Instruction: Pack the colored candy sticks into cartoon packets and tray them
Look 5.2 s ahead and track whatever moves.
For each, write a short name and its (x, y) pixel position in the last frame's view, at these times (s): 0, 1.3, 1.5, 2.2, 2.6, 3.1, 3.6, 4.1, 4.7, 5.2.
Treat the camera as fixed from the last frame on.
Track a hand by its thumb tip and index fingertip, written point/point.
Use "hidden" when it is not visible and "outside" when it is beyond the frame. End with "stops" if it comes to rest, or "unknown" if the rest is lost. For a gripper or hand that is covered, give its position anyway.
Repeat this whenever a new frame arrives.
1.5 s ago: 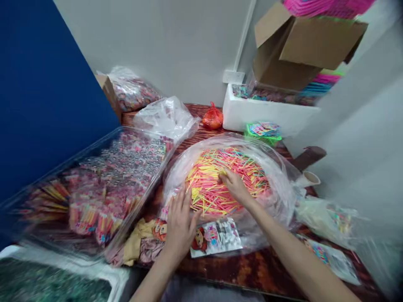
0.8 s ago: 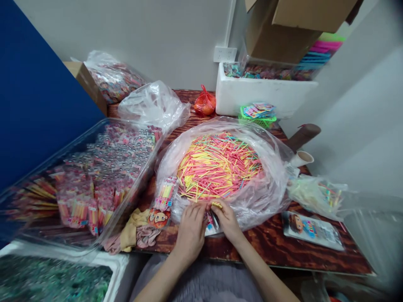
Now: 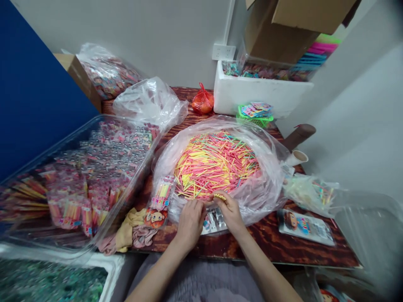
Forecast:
cartoon girl candy packet: (207, 221) (191, 220) (186, 220) (177, 216) (176, 220) (170, 218) (169, 208) (168, 213) (173, 214) (174, 216)
bunch of mostly yellow candy sticks: (219, 196) (220, 198) (219, 197) (218, 197) (218, 198) (217, 200) (212, 190) (208, 174) (209, 185) (208, 187)
left hand: (204, 209)/(205, 211) (193, 205)/(194, 212) (189, 204)/(190, 211) (177, 200)/(179, 202) (176, 199)/(177, 207) (170, 198)/(174, 197) (171, 197)/(177, 195) (171, 199)/(178, 197) (175, 201)/(182, 201) (176, 201)/(182, 201)
right hand: (214, 197)/(210, 196) (214, 198)/(211, 198) (214, 198)/(210, 199) (213, 198)/(209, 199) (213, 200)/(210, 200) (212, 201)/(208, 201) (208, 190)/(204, 189) (204, 175)/(201, 177) (205, 186)/(201, 184) (203, 188)/(201, 188)

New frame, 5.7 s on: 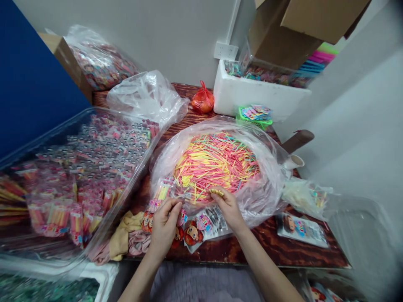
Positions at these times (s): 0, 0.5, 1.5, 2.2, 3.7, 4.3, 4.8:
cartoon girl candy packet: (181, 219) (181, 220) (190, 221) (183, 224) (153, 216) (158, 215) (158, 215)
cartoon girl candy packet: (200, 228) (200, 228) (200, 228) (200, 228) (200, 228) (206, 231) (212, 225)
bunch of mostly yellow candy sticks: (217, 192) (214, 191) (209, 178) (188, 213) (157, 201) stops
bunch of yellow and pink candy sticks: hidden hidden hidden hidden (211, 186) (217, 214) (227, 211)
left hand: (180, 204)/(184, 208) (181, 204)/(184, 207) (189, 205)/(195, 206) (186, 208)/(189, 200) (187, 202)/(180, 180) (198, 224)/(204, 208) (212, 220)/(211, 210)
right hand: (212, 194)/(208, 193) (209, 193)/(205, 192) (209, 172)/(207, 171) (187, 202)/(182, 207) (204, 187)/(200, 192) (209, 214)/(202, 217) (220, 210)/(211, 209)

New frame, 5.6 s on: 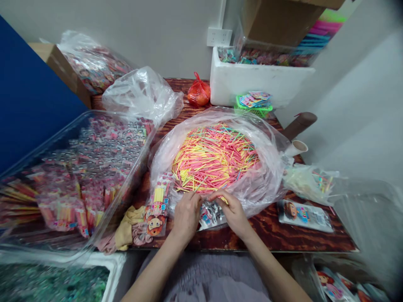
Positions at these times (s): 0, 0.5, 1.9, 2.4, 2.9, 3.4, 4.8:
cartoon girl candy packet: (204, 216) (189, 213) (184, 214) (184, 213) (169, 213) (154, 202) (149, 208)
bunch of yellow and pink candy sticks: (223, 200) (220, 201) (207, 170) (192, 185) (169, 209) (155, 193) hidden
left hand: (199, 199)/(200, 205) (189, 192)/(190, 198) (186, 197)/(189, 201) (185, 198)/(189, 192) (169, 197)/(173, 192) (149, 186)/(152, 185) (168, 191)/(156, 176)
right hand: (215, 198)/(208, 199) (213, 199)/(208, 204) (209, 162)/(200, 167) (185, 189)/(181, 186) (171, 198)/(164, 198) (195, 166)/(191, 167) (209, 152)/(204, 153)

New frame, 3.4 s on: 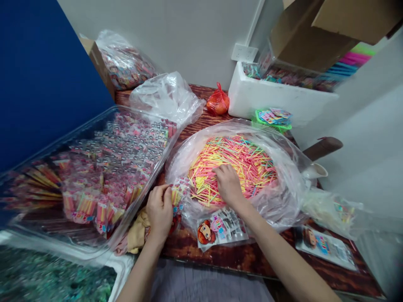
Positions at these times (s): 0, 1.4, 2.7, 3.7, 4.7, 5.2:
cartoon girl candy packet: (172, 207) (169, 213) stops
cartoon girl candy packet: (213, 229) (213, 229) (213, 229) (220, 228) (206, 226) (196, 210)
bunch of mostly pink candy sticks: hidden (233, 161) (238, 209) (246, 214) (243, 215) (241, 215)
left hand: (170, 190)/(171, 189) (189, 198)/(180, 180) (234, 212)/(230, 185) (217, 214)/(218, 216) (210, 206)/(211, 210) (197, 199)/(200, 195)
right hand: (216, 176)/(211, 175) (232, 163)/(225, 164) (233, 206)/(227, 207) (239, 212)/(233, 212) (236, 213)/(230, 214) (234, 214)/(228, 214)

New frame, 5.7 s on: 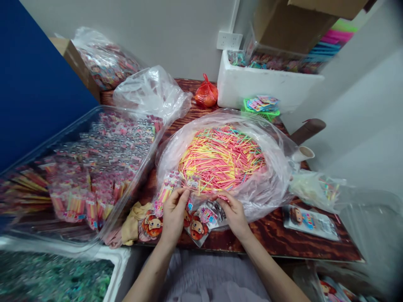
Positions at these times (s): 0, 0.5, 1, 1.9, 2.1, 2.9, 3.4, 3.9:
cartoon girl candy packet: (188, 206) (190, 206) (192, 206) (158, 211) (162, 206) (157, 207) (154, 211) (154, 211)
bunch of mostly pink candy sticks: (222, 198) (217, 172) (207, 167) (161, 199) (165, 195) (161, 193) stops
bunch of pink candy sticks: hidden hidden hidden hidden hidden (224, 157) (230, 158) (217, 183)
left hand: (188, 192)/(191, 192) (190, 192)/(193, 189) (192, 191)/(196, 188) (152, 192)/(154, 192) (158, 187)/(159, 186) (161, 189)/(151, 177) (189, 185)/(187, 173) (218, 185)/(222, 173)
right hand: (218, 198)/(213, 201) (218, 171)/(211, 172) (212, 157)/(205, 160) (201, 180)/(195, 177) (218, 172)/(216, 168) (227, 160)/(222, 161) (230, 160)/(228, 162) (212, 189)/(209, 189)

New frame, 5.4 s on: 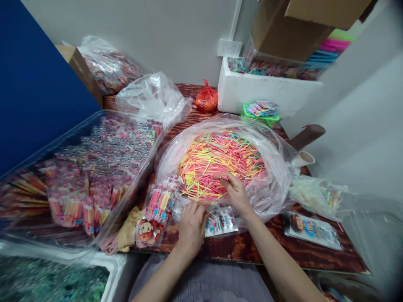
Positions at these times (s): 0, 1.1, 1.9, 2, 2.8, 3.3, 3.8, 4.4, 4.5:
cartoon girl candy packet: (207, 225) (194, 225) (180, 220) (179, 223) (184, 227) (184, 230) (188, 227) (180, 224) (178, 224)
bunch of pink candy sticks: (224, 179) (223, 199) (218, 203) (218, 203) (211, 186) (207, 181) (196, 191) (181, 214) (179, 215)
left hand: (206, 212)/(208, 215) (194, 203)/(196, 205) (181, 201)/(184, 202) (184, 203)/(187, 208) (186, 209)/(190, 218) (184, 208)/(190, 211) (185, 208)/(192, 206) (178, 208)/(183, 203) (176, 210)/(181, 205)
right hand: (221, 179)/(215, 180) (218, 199)/(211, 196) (214, 204)/(207, 202) (213, 203)/(207, 202) (212, 188)/(209, 188) (209, 171)/(205, 175) (193, 184)/(189, 188) (185, 204)/(179, 204) (183, 207)/(176, 203)

